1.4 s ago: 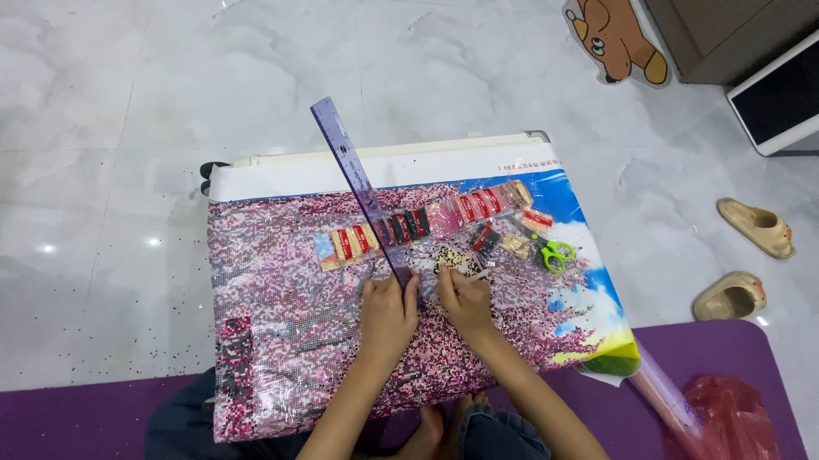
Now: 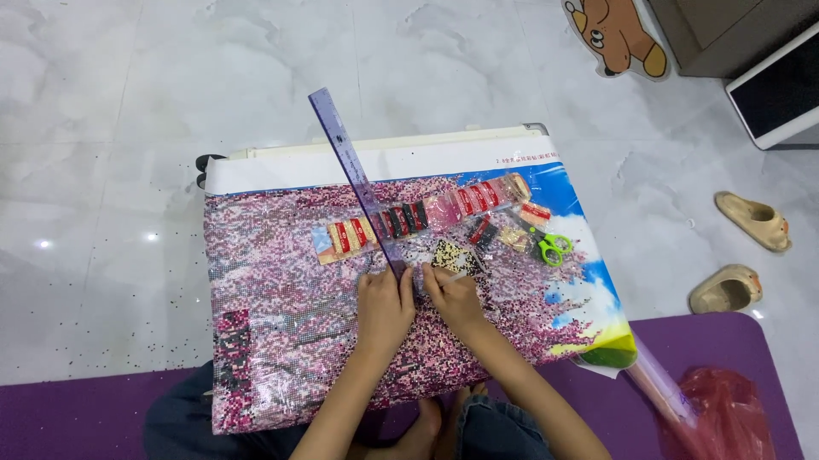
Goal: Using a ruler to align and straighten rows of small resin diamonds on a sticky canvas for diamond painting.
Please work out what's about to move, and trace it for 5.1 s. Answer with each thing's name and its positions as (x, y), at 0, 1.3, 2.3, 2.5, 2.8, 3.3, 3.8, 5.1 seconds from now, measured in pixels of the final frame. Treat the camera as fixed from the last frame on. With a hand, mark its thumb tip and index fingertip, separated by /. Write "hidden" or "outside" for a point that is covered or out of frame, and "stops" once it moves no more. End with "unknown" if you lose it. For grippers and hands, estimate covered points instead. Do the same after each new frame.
translucent purple ruler: (361, 187) (345, 195) (340, 191) (340, 191) (340, 191) (340, 191) (363, 190) (354, 188)
clear diamond painting pen: (452, 276) (509, 235) (501, 238) (501, 238) (491, 246) (505, 237) (513, 259) (504, 262)
right hand: (424, 269)/(426, 290) (500, 231)/(483, 253) (475, 231)/(476, 263) (477, 231)/(475, 261) (463, 243)/(466, 267) (477, 230)/(476, 255) (484, 234)/(480, 225) (501, 238)/(464, 257)

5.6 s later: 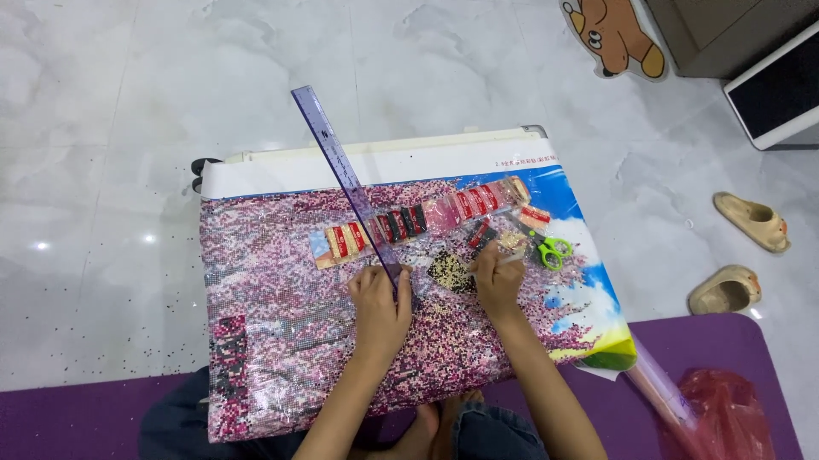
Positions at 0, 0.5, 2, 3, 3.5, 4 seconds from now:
translucent purple ruler: (351, 188) (352, 188) (375, 197) (399, 192) (437, 207) (428, 203)
clear diamond painting pen: (499, 262) (502, 261) (474, 282) (489, 284) (501, 245) (501, 250)
left hand: (404, 273)/(411, 273) (403, 273)/(410, 275) (425, 279)/(414, 297) (419, 282)/(418, 296) (431, 297)/(424, 303) (428, 297)/(423, 299)
right hand: (488, 246)/(467, 272) (511, 236)/(477, 266) (456, 270)/(446, 298) (487, 266)/(461, 290) (482, 240)/(471, 266) (481, 242)/(469, 269)

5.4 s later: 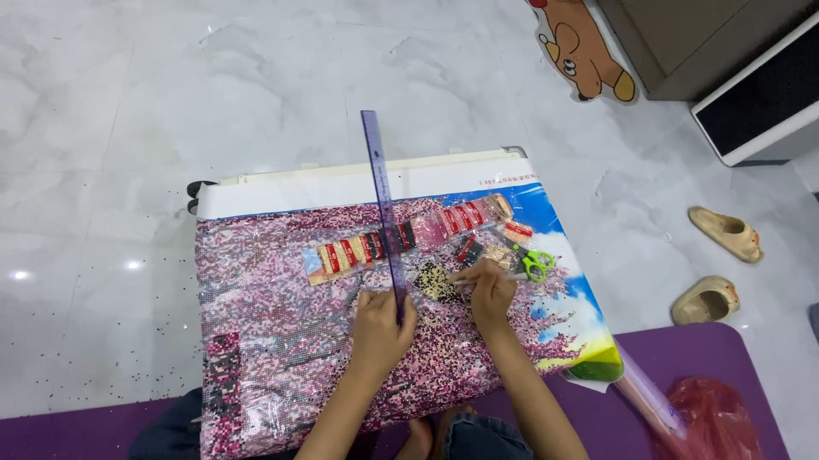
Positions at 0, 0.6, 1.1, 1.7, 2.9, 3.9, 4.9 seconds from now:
clear diamond painting pen: (489, 279) (485, 274) (486, 271) (489, 264) (484, 272) (492, 275) (473, 300)
left hand: (408, 298)/(407, 313) (410, 300)/(408, 309) (407, 298)/(406, 309) (406, 296)/(406, 309) (405, 297)/(406, 309) (406, 297)/(408, 309) (426, 306)/(416, 317)
right hand: (486, 259)/(462, 280) (461, 262)/(456, 285) (464, 257)/(456, 284) (469, 257)/(458, 284) (462, 262)/(455, 287) (505, 246)/(478, 274) (460, 291)/(448, 315)

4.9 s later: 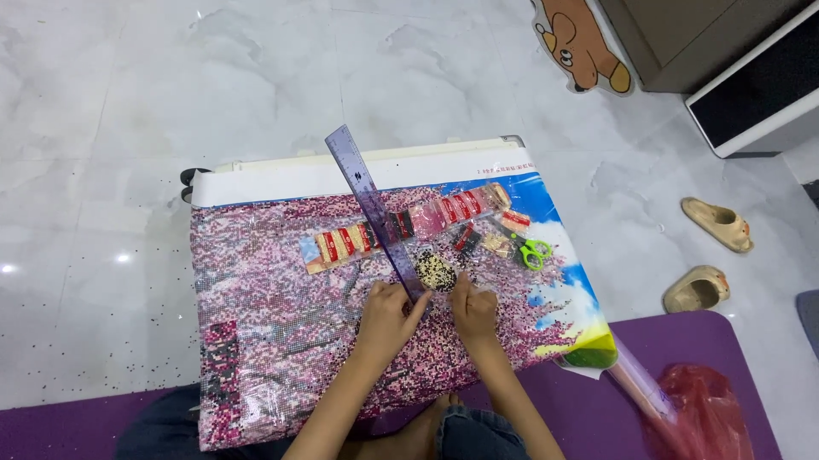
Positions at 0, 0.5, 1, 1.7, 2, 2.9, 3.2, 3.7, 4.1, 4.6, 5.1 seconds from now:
clear diamond painting pen: (473, 289) (480, 269) (485, 249) (472, 257) (485, 252) (492, 268) (484, 292) (498, 284) (543, 268) (488, 295) (486, 296)
right hand: (461, 279)/(448, 303) (464, 275)/(451, 306) (465, 242)/(459, 271) (450, 249)/(450, 270) (466, 245)/(458, 270) (484, 248)/(466, 274) (476, 277)/(459, 303) (486, 274)/(471, 298) (559, 240)/(553, 262) (480, 270)/(462, 302) (461, 283)/(449, 305)

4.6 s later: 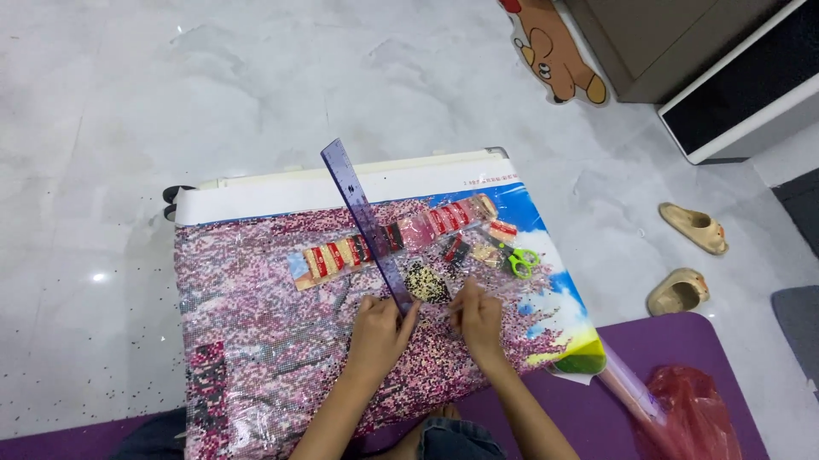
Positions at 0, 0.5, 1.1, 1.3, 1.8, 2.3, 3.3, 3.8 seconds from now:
translucent purple ruler: (369, 229) (369, 227) (374, 226) (407, 225) (400, 218) (351, 211) stops
clear diamond painting pen: (476, 305) (474, 306) (471, 306) (483, 302) (528, 258) (469, 260) hidden hidden
left hand: (419, 309)/(410, 312) (418, 305)/(406, 320) (418, 306)/(411, 315) (417, 315)/(412, 315) (412, 310)/(413, 316) (400, 296)/(398, 289) stops
right hand: (467, 280)/(450, 313) (448, 293)/(438, 316) (470, 290)/(449, 313) (480, 284)/(461, 298) (529, 241)/(501, 268) (453, 255)/(441, 278) (444, 258)/(436, 277) (434, 261)/(427, 275)

